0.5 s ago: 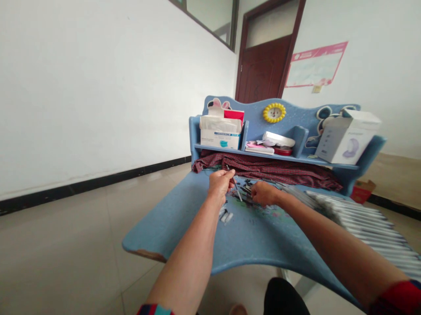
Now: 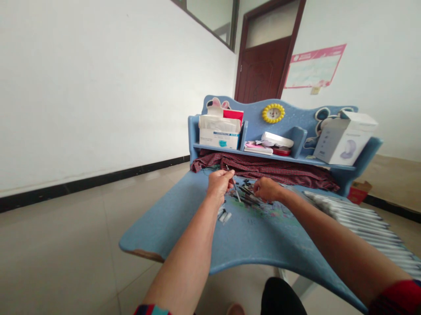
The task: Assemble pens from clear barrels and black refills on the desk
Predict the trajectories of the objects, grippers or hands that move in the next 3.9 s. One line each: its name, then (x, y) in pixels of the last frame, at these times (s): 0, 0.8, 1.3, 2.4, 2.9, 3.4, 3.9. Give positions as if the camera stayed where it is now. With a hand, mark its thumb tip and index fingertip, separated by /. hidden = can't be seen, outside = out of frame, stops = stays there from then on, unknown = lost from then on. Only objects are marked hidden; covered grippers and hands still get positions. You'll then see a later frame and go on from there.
clear pen barrel: hidden hidden hidden hidden (265, 162) (256, 170) (253, 174)
pen refill: (236, 190) (235, 190) (234, 190) (237, 193) (240, 202) (236, 203) (241, 200)
left hand: (235, 171)/(233, 178) (239, 173)/(236, 181) (239, 173)/(236, 181) (244, 178)/(240, 185) (254, 186)/(248, 194) (252, 183)/(245, 190) (254, 184)/(250, 188)
right hand: (257, 195)/(256, 198) (255, 194)/(255, 198) (269, 198)/(268, 202) (280, 190)/(283, 193) (269, 157)/(268, 161) (260, 165)/(259, 168) (256, 170)/(256, 175)

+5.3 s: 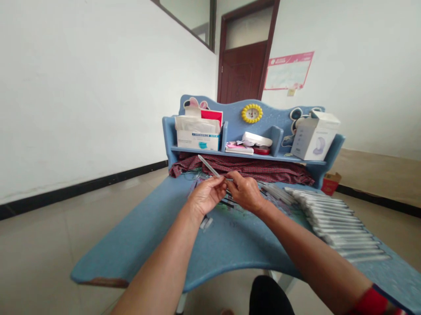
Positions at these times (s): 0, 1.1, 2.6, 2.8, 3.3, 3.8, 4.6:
clear pen barrel: (211, 169) (200, 171) stops
left hand: (223, 179)/(223, 177) (215, 174)/(214, 173) (218, 174)/(216, 176) (218, 174)/(216, 176) (218, 174)/(215, 177) (219, 175)/(214, 177) (220, 177)/(218, 176)
right hand: (227, 182)/(226, 178) (256, 201)/(252, 204) (220, 178)/(222, 175) (220, 180)/(222, 177) (220, 182)/(219, 179) (222, 181)/(219, 182) (222, 182)/(220, 183)

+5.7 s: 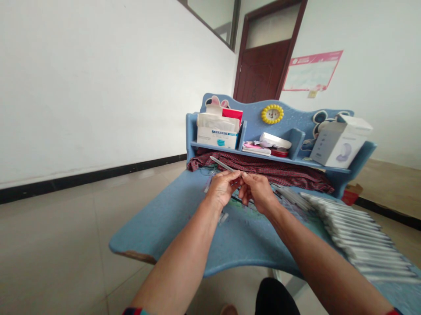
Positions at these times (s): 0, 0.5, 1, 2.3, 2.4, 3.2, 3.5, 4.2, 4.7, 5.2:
clear pen barrel: (225, 166) (227, 166) (226, 167) (226, 167) (227, 167) (228, 167) (230, 167) (231, 166) stops
small black pen tip: (241, 174) (242, 176) (241, 175) (240, 178) (243, 177) (245, 178) (245, 180) (246, 181) stops
left hand: (242, 173)/(240, 174) (242, 173)/(240, 175) (242, 173)/(240, 174) (242, 174)/(241, 175) (243, 174)/(241, 174) (245, 175)/(244, 175) (246, 176)/(244, 175) (247, 176)/(247, 176) stops
right hand: (242, 173)/(240, 185) (241, 175)/(240, 188) (243, 173)/(240, 186) (239, 179)/(239, 186) (238, 181)/(240, 185) (244, 177)/(241, 187) (244, 181)/(243, 188) (246, 181)/(243, 190) stops

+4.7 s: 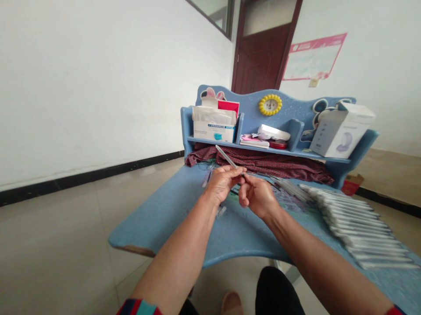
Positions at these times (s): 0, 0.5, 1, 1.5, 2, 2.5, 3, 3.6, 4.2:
clear pen barrel: (229, 160) (230, 161) (229, 163) (227, 167) (222, 165) (216, 162) (205, 160) (204, 162) (215, 164)
small black pen tip: hidden hidden hidden hidden hidden hidden hidden (227, 187) (239, 169)
left hand: (245, 171)/(245, 170) (245, 171)/(246, 170) (244, 172)/(239, 175) (240, 170)/(238, 175) (237, 167)/(232, 169) (233, 167)/(228, 169) (224, 163)/(220, 163) (222, 162)/(220, 162) (229, 164)/(229, 165)
right hand: (244, 174)/(241, 184) (244, 174)/(242, 183) (240, 176)/(242, 184) (242, 183)/(245, 186) (252, 196)/(253, 199) (264, 208)/(263, 208) (232, 196)/(230, 199) (231, 193)/(228, 193) (241, 172)/(242, 171)

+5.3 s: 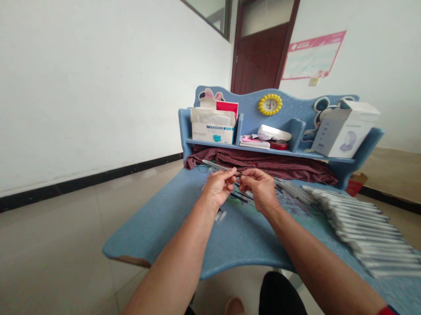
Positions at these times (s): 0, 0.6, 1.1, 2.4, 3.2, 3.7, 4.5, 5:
clear pen barrel: (219, 167) (221, 169) (222, 169) (223, 170) (226, 169) (225, 170) (259, 193) (268, 211)
left hand: (237, 169)/(234, 172) (239, 172)/(235, 175) (241, 174)/(235, 176) (241, 175)/(236, 178) (234, 168)/(233, 172) (223, 161)/(225, 163) (244, 177)/(242, 184) (235, 201)/(236, 203)
right hand: (241, 178)/(244, 176) (241, 178)/(242, 177) (241, 180)/(239, 181) (240, 179)/(240, 185) (242, 178)/(242, 187) (241, 179)/(240, 188) (272, 205)/(275, 212) (287, 228)/(287, 238)

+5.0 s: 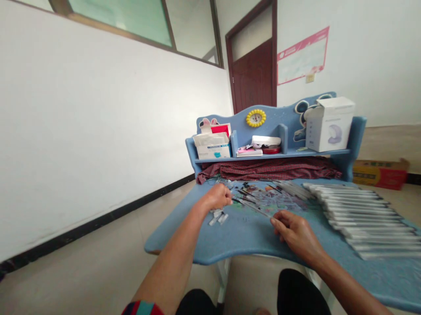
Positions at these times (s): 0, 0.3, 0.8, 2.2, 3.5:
clear pen end cap: hidden hidden (229, 206) (239, 200) (247, 198)
left hand: (231, 204)/(230, 205) (225, 220)/(225, 221) (229, 212)/(230, 212) (243, 197)/(239, 200) (250, 195)/(245, 199)
right hand: (271, 219)/(273, 228) (272, 220)/(273, 227) (274, 217)/(274, 224) (271, 222)/(273, 230) (272, 217)/(272, 220)

